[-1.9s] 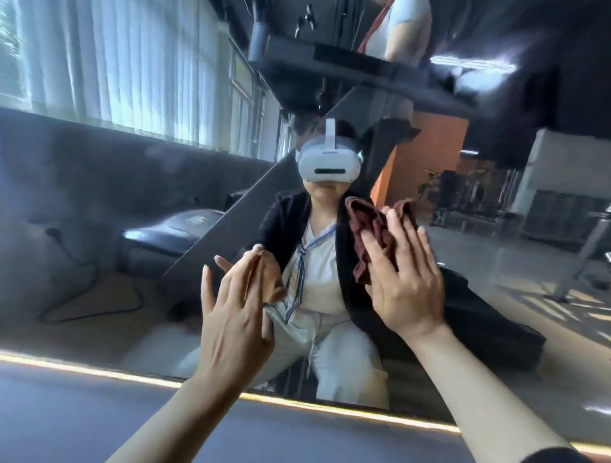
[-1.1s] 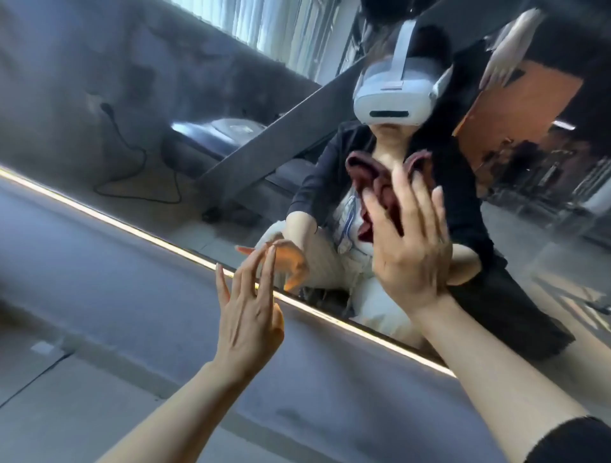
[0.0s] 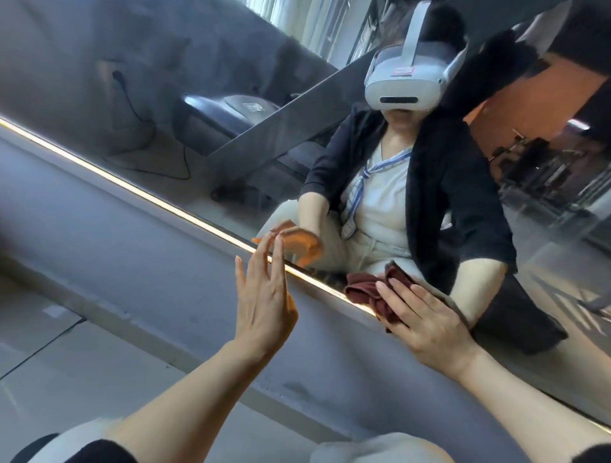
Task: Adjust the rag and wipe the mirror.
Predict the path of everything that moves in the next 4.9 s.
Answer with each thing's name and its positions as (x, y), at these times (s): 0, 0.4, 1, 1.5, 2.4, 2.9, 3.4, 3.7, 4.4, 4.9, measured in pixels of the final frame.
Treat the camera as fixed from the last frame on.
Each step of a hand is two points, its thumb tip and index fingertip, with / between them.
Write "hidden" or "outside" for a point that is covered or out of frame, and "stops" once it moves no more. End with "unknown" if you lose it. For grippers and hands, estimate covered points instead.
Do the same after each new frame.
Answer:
dark red rag: (380, 291) (327, 269) (414, 307) (350, 276) outside outside outside outside outside outside
left hand: (269, 295)/(274, 238) (257, 290)/(274, 234) (291, 305)/(300, 246) (294, 305)/(301, 247) (425, 46)/outside outside outside outside outside outside
right hand: (387, 310)/(375, 292) (342, 283)/(326, 269) (432, 326)/(413, 305) (368, 291)/(347, 275) outside outside outside outside outside outside

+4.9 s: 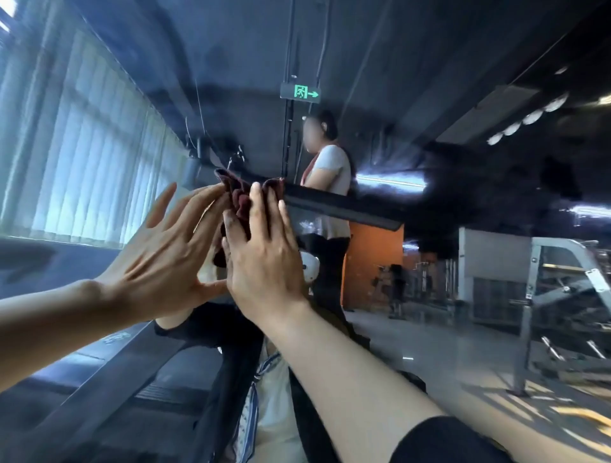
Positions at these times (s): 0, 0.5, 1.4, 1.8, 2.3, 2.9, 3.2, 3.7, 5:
dark red rag: (244, 200) (373, 243) (292, 215) (357, 303) (201, 260) (443, 226) (343, 169) (467, 154) outside
left hand: (237, 281)/(219, 196) (257, 301)/(242, 221) (264, 305)/(243, 217) (259, 311)/(243, 220) (177, 282)/(171, 217) (338, 284)/(324, 223) (341, 260)/(318, 195) (347, 234)/(319, 173) (496, 251)/(464, 192)
right hand: (232, 237)/(231, 209) (367, 265)/(367, 234) (293, 238)/(291, 206) (359, 323)/(353, 292) (208, 287)/(188, 258) (425, 242)/(438, 216) (355, 185)/(343, 158) (447, 165)/(460, 146) outside

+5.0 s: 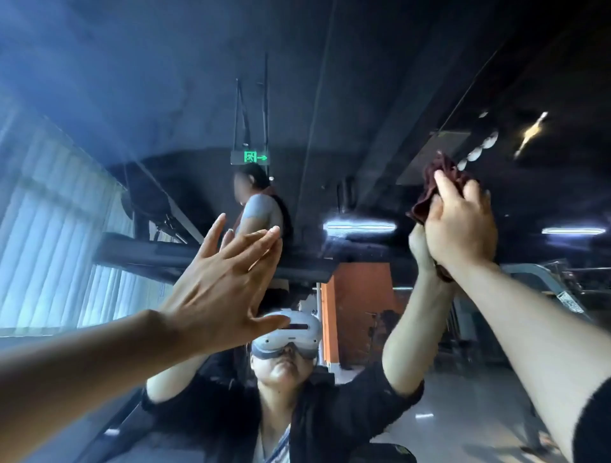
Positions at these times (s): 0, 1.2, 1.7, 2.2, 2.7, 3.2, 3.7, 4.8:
dark red rag: (442, 189) (401, 245) (299, 304) (427, 341) (226, 399) outside (170, 421) outside
left hand: (289, 316)/(268, 249) (251, 408)/(212, 310) (257, 457)/(233, 345) outside/(184, 407) outside/(190, 453) outside outside outside
right hand: (439, 197)/(442, 170) (389, 256)/(403, 230) (311, 327)/(297, 291) (399, 356)/(420, 322) (244, 425)/(222, 384) outside/(500, 445) outside/(162, 409) outside

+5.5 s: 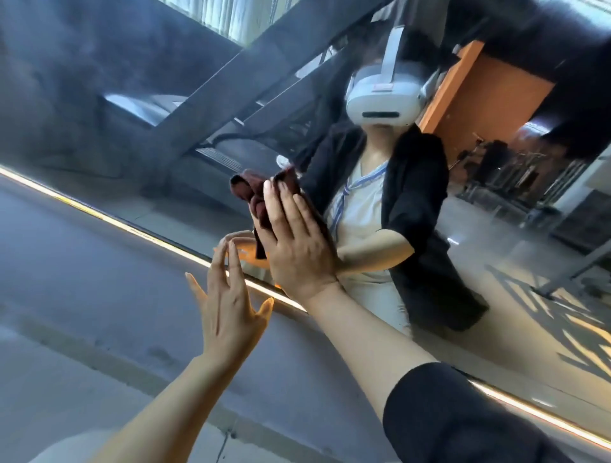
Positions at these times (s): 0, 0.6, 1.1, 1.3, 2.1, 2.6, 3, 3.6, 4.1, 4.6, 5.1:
dark red rag: (267, 202) (291, 213) (335, 90) (254, 193) (230, 236) (164, 152) (234, 251) (497, 355) outside outside outside
left hand: (267, 305)/(230, 242) (266, 312)/(237, 247) (265, 238)/(221, 199) (254, 240)/(218, 200) (229, 267)/(187, 233) (188, 269)/(152, 231) (198, 276)/(162, 243) (411, 403)/(418, 334) (470, 399)/(490, 334) (536, 321)/(564, 251) outside
right hand: (269, 225)/(257, 198) (295, 237)/(282, 211) (331, 114)/(323, 75) (266, 214)/(249, 194) (241, 251)/(238, 245) (174, 179)/(157, 148) (252, 267)/(234, 251) (494, 377)/(484, 353) outside (604, 273)/(604, 244) outside

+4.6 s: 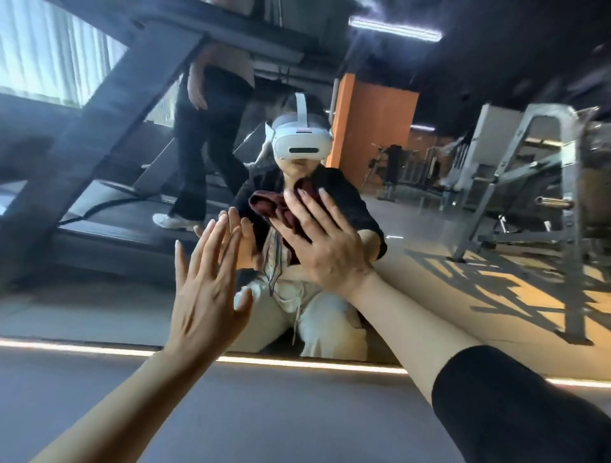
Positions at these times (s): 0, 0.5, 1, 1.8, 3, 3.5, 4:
dark red rag: (286, 210) (303, 84) (324, 10) outside outside outside outside
left hand: (252, 285)/(235, 222) (285, 175)/(267, 112) (272, 107)/(251, 32) outside outside (287, 61)/outside (275, 81)/outside
right hand: (295, 230)/(276, 208) (306, 109)/(292, 72) (328, 34)/outside outside outside outside outside

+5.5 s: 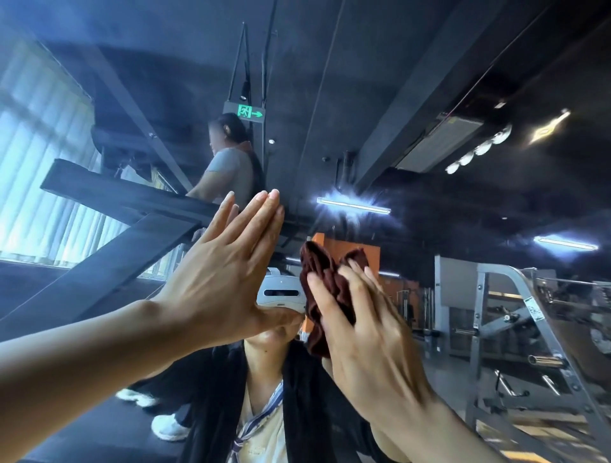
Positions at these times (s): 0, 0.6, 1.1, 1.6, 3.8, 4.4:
dark red rag: (332, 286) (316, 230) (338, 250) (328, 364) (339, 171) (263, 208)
left hand: (307, 308)/(272, 207) (308, 309)/(274, 208) (301, 318)/(273, 209) (299, 330)/(296, 322) (197, 283)/(197, 220) (173, 337)/(167, 263)
right hand: (333, 322)/(327, 268) (317, 249)/(312, 211) (333, 258)/(333, 220) (315, 295)/(312, 256) (328, 191)/(340, 159) (253, 238)/(253, 196)

